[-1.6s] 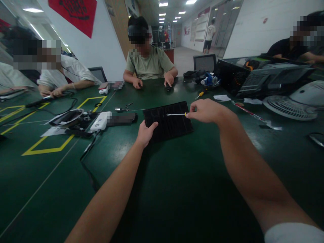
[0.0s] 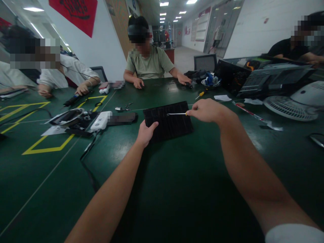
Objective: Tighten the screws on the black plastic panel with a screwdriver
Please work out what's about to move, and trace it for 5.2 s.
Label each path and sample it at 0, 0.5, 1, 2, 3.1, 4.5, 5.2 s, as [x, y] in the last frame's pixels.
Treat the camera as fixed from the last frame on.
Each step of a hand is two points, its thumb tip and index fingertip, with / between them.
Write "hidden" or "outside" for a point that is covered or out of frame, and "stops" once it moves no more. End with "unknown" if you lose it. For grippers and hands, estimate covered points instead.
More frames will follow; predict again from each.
right hand: [186, 113]/[193, 116] [188, 117]/[193, 115] [188, 117]/[194, 116] [188, 120]/[192, 117] [191, 115]/[194, 110] [192, 114]/[192, 108] [190, 116]/[194, 113]

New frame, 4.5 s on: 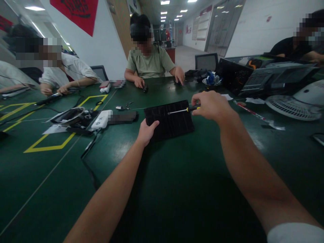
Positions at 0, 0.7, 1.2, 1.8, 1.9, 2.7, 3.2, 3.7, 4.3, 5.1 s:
right hand: [193, 113]/[193, 107] [191, 115]/[195, 112] [190, 115]/[195, 113] [188, 111]/[194, 113] [188, 111]/[194, 113] [194, 117]/[195, 113] [191, 112]/[196, 113] [189, 114]/[194, 113] [190, 113]/[194, 111] [192, 115]/[193, 110]

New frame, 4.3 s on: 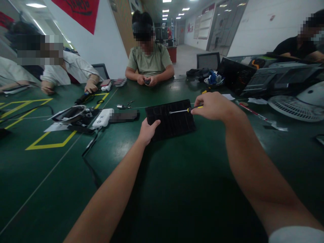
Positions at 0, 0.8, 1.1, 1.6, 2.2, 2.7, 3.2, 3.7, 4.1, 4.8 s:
black plastic panel: [171, 119] [171, 119] [170, 120] [170, 120] [170, 120] [170, 120] [170, 120] [169, 119] [172, 120] [201, 106]
yellow and black screwdriver: [189, 110] [190, 110] [191, 110] [190, 110] [190, 112] [190, 113] [204, 98] [241, 112] [241, 116] [241, 116]
left hand: [160, 121]/[157, 117] [160, 121]/[157, 117] [160, 121]/[157, 117] [160, 121]/[156, 117] [160, 121]/[157, 117] [160, 121]/[156, 117] [160, 121]/[157, 117] [159, 120]/[157, 117] [161, 121]/[158, 117] [171, 135]/[169, 122]
right hand: [192, 112]/[196, 111] [194, 114]/[195, 109] [193, 113]/[196, 110] [191, 113]/[196, 111] [190, 109]/[197, 115] [191, 115]/[196, 115] [200, 103]/[203, 101] [235, 114]/[241, 112] [216, 119]/[220, 111] [206, 120]/[204, 113]

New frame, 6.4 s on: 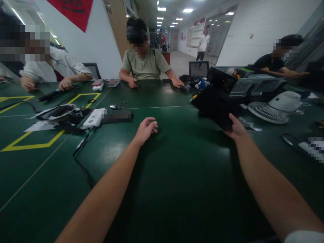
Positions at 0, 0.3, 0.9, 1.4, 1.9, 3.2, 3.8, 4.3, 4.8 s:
black plastic panel: [218, 107] [171, 130] [161, 154] stops
small black plastic bracket: [204, 113] [204, 113] [204, 113] [201, 113] [177, 122] [159, 138] stops
left hand: [157, 123]/[156, 120] [140, 113]/[148, 115] [150, 122]/[152, 127] [150, 123]/[150, 126] [146, 121]/[147, 122] [148, 121]/[147, 122] stops
right hand: [227, 115]/[221, 115] [186, 129]/[184, 128] [190, 121]/[192, 123] [194, 116]/[199, 111] [176, 120]/[174, 117] [152, 143]/[151, 137] [182, 120]/[181, 117] [230, 108]/[231, 105] [227, 109]/[225, 110]

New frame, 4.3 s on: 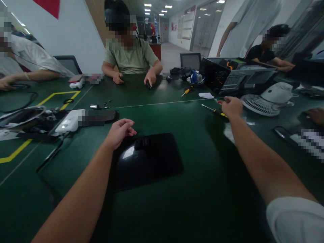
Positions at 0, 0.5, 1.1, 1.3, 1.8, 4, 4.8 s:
black plastic panel: [148, 160] [148, 160] [148, 160] [148, 160] [151, 159] [146, 131] [152, 129]
left hand: [134, 123]/[133, 124] [134, 124]/[133, 124] [134, 120]/[132, 121] [135, 114]/[134, 114] [163, 148]/[157, 136] [129, 140]/[134, 131] [136, 132]/[135, 128]
right hand: [223, 103]/[223, 99] [220, 103]/[218, 105] [183, 118]/[179, 116] [184, 117]/[180, 115] [184, 118]/[180, 115] [159, 131]/[163, 115] [182, 124]/[178, 121]

